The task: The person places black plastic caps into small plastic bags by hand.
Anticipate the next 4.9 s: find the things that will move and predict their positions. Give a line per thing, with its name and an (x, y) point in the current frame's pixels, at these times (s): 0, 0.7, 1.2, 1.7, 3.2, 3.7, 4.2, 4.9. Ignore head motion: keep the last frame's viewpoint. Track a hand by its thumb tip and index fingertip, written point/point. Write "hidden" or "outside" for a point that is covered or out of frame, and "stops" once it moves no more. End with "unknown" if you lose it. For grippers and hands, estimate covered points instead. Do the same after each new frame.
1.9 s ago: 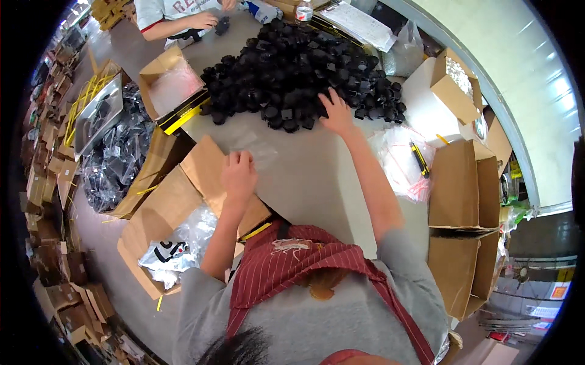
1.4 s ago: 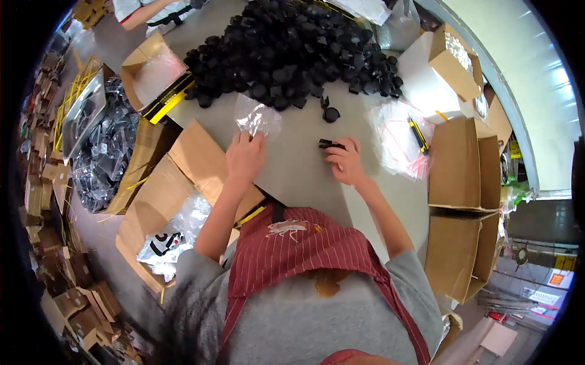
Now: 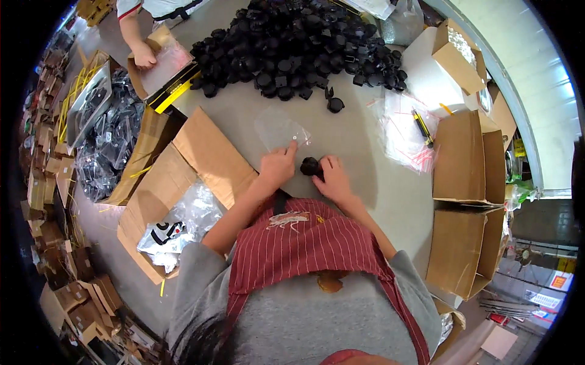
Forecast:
clear zip bag: (282, 131) (282, 137) (280, 139) (273, 143) (274, 147) (265, 144) (267, 136) (272, 131)
black plastic cap: (311, 167) (310, 157) (310, 161) (306, 167) (281, 148) (274, 145) (267, 131) (271, 123)
left hand: (293, 156)/(295, 141) (297, 160)/(302, 143) (299, 159)/(309, 140) (297, 163)/(308, 142) (285, 171)/(281, 167) (282, 166)/(278, 164) (279, 164)/(277, 158) (276, 161)/(275, 153)
right hand: (314, 174)/(322, 161) (309, 165)/(314, 158) (306, 167)/(305, 163) (302, 173)/(293, 160) (287, 163)/(290, 168) (295, 169)/(285, 163) (274, 170)/(264, 152) (273, 159)/(263, 135)

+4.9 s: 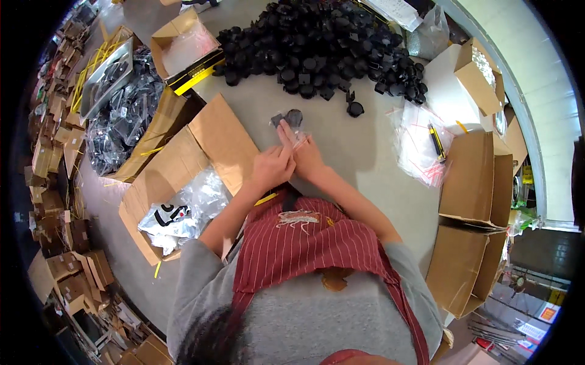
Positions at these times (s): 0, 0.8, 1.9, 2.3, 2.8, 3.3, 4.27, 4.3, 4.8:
clear zip bag: (290, 127) (291, 128) (290, 129) (291, 130) (289, 129) (290, 133) (310, 149) (310, 149) (314, 165)
black plastic cap: (290, 119) (287, 116) (287, 117) (287, 117) (287, 118) (287, 123) (300, 153) (301, 154) (308, 171)
black plastic cap: (355, 108) (337, 142) (326, 161) (337, 161) (314, 163) (308, 149) (314, 160) (314, 161) (318, 168)
left hand: (290, 157)/(290, 149) (287, 153)/(283, 151) (290, 153)/(285, 153) (289, 155)/(284, 155) (295, 157)/(290, 155) (301, 163)/(297, 160) (293, 144)/(287, 143) (294, 139)/(287, 138) (312, 153)/(312, 149)
right hand: (287, 154)/(280, 130) (354, 142)/(336, 126) (337, 160)/(333, 157) (346, 145)/(350, 142) (315, 152)/(311, 161) (307, 162)/(313, 145) (327, 159)/(321, 152) (328, 161)/(323, 156) (326, 161)/(328, 158)

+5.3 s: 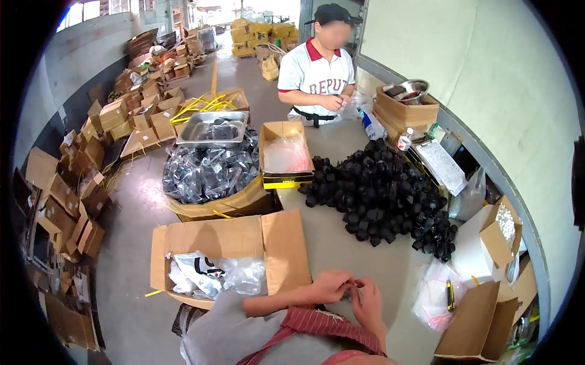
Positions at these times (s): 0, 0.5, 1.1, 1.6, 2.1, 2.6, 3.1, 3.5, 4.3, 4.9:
clear zip bag: (351, 291) (345, 294) outside hidden hidden hidden hidden hidden hidden hidden
black plastic cap: (341, 292) (343, 290) (492, 359) hidden hidden hidden hidden hidden hidden hidden
black plastic cap: (347, 297) (346, 300) outside hidden hidden hidden hidden hidden hidden hidden
clear zip bag: hidden hidden hidden (430, 296) (373, 288) (361, 289) (340, 282) (351, 273) (340, 240) (344, 246)
black plastic cap: hidden hidden hidden hidden hidden hidden hidden hidden (397, 239) (392, 273)
left hand: (349, 285)/(351, 282) (343, 274)/(344, 271) (349, 266)/(351, 264) (351, 283)/(353, 279) (367, 287)/(370, 286) (346, 282)/(352, 281) (358, 285)/(352, 294) (349, 279)/(346, 276) (328, 250)/(334, 246) (330, 269)/(338, 263)
right hand: (354, 291)/(359, 282) (361, 304)/(363, 301) outside (430, 303)/(433, 301) (381, 293)/(386, 288) (367, 300)/(367, 302) (355, 292)/(354, 298) (375, 282)/(377, 278) (388, 237)/(397, 238) (403, 276)/(407, 269)

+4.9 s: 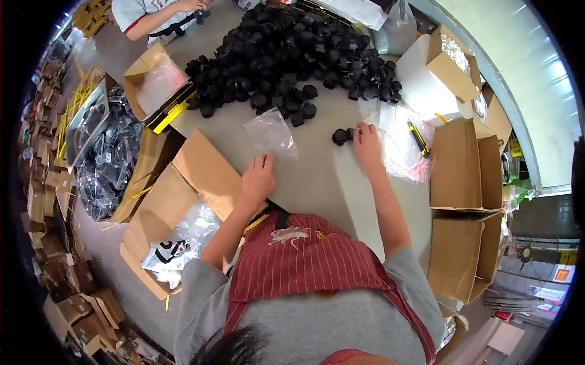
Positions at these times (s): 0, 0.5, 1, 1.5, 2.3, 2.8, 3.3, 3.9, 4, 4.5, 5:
clear zip bag: (271, 134) (271, 145) (272, 148) (269, 148) (272, 152) (275, 151) (265, 156) (254, 156) (253, 155) (251, 156) (249, 152)
black plastic cap: (342, 136) (304, 169) (308, 174) (303, 171) (300, 179) (297, 166) (276, 159) (258, 156) (258, 156) (248, 159) (249, 147)
left hand: (271, 167)/(275, 155) (281, 170)/(284, 162) (288, 177)/(293, 164) (280, 171)/(285, 157) (281, 169)/(282, 159) (286, 176)/(286, 166) (285, 179)/(287, 169) (266, 176)/(259, 163) (262, 174)/(259, 164) (266, 178)/(267, 165) (262, 179)/(258, 163)
right hand: (355, 134)/(357, 125) (306, 179)/(306, 169) (305, 184)/(306, 169) (304, 185)/(299, 167) (306, 188)/(295, 169) (295, 179)/(296, 162) (289, 174)/(285, 161) (281, 183)/(268, 168) (281, 181)/(270, 167) (270, 184)/(257, 170) (274, 181)/(265, 165)

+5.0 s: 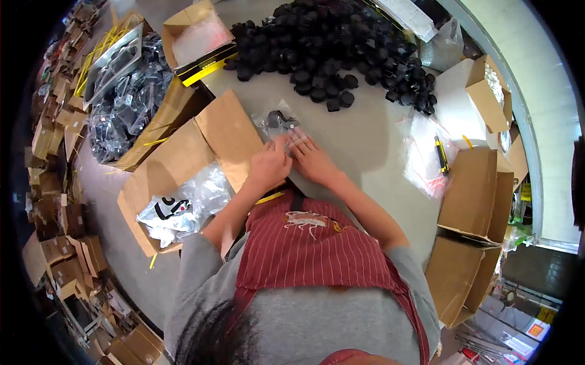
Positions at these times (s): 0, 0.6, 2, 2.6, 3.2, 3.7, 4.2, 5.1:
clear zip bag: (278, 125) (284, 124) (278, 134) (307, 159) (332, 163) (331, 162) (330, 165) (321, 165)
black plastic cap: (279, 120) (281, 122) (273, 128) (303, 162) (316, 162) (328, 162) (324, 162) (318, 161)
black plastic cap: (346, 99) (343, 114) (286, 138) (313, 162) (326, 162) (336, 163) (334, 167) (331, 175)
left hand: (284, 155)/(284, 138) (287, 154)/(289, 140) (297, 159)/(301, 142) (301, 150)/(308, 142) (327, 166)/(335, 157) (320, 156)/(325, 152) (325, 160)/(328, 158) (310, 142)/(308, 141)
right hand: (295, 160)/(290, 142) (342, 123)/(343, 104) (299, 145)/(302, 132) (333, 177)/(334, 170) (337, 169)/(339, 166) (344, 167)/(346, 162) (337, 168)/(341, 158) (339, 185)/(343, 184)

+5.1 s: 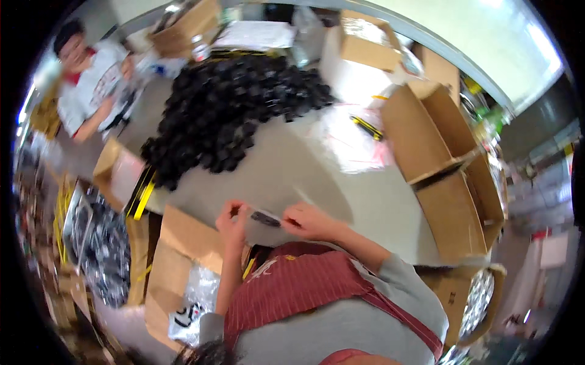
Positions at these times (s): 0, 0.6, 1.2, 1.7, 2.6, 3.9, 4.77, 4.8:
clear zip bag: (264, 217) (486, 164) hidden hidden hidden hidden hidden hidden
clear zip bag: hidden hidden (339, 134) (333, 141) (283, 193) (262, 218) (247, 209) (268, 202)
left hand: (245, 206)/(243, 205) (243, 208)/(242, 205) (246, 209)/(244, 204) (257, 201)/(255, 197) (280, 190)/(281, 200) (287, 216)/(280, 220) (260, 204)/(261, 195) (262, 205)/(263, 196)
right hand: (286, 223)/(290, 220) (475, 174)/(471, 173) (335, 124)/(342, 120) (338, 145)/(330, 139) (279, 200)/(275, 195) (286, 228)/(282, 226) (281, 203)/(273, 194) (278, 204)/(270, 194)

